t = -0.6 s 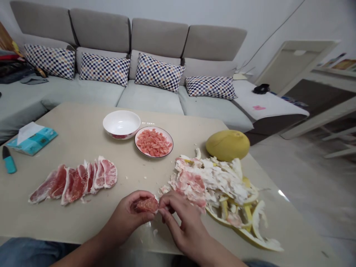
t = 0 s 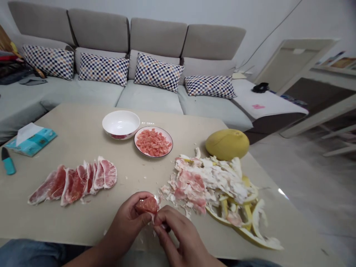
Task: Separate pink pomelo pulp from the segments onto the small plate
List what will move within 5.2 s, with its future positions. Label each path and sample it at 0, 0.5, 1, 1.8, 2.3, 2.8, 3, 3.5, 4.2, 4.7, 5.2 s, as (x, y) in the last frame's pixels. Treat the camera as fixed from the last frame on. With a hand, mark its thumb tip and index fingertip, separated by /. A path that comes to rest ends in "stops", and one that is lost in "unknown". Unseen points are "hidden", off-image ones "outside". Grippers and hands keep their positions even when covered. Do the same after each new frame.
small pink pomelo piece: (147, 205) (150, 209) (145, 196) (151, 205) (150, 208) (143, 201) (143, 202) (141, 209) (144, 214) stops
left hand: (154, 212)/(153, 195) (150, 223)/(156, 197) (146, 207)/(150, 188) (154, 226)/(153, 196) (151, 220)/(152, 198) (148, 212)/(147, 188) (150, 211)/(148, 191) (152, 215)/(147, 198) (152, 218)/(149, 203) (156, 224)/(151, 205) (158, 226)/(155, 207)
right hand: (159, 227)/(159, 233) (167, 205)/(168, 214) (166, 214)/(166, 221) (158, 219)/(154, 220) (162, 222)/(159, 229) (163, 213)/(159, 216) (161, 209)/(157, 204) (154, 211)/(151, 211) (159, 217)/(154, 219) (161, 219)/(158, 225) (160, 222)/(158, 222)

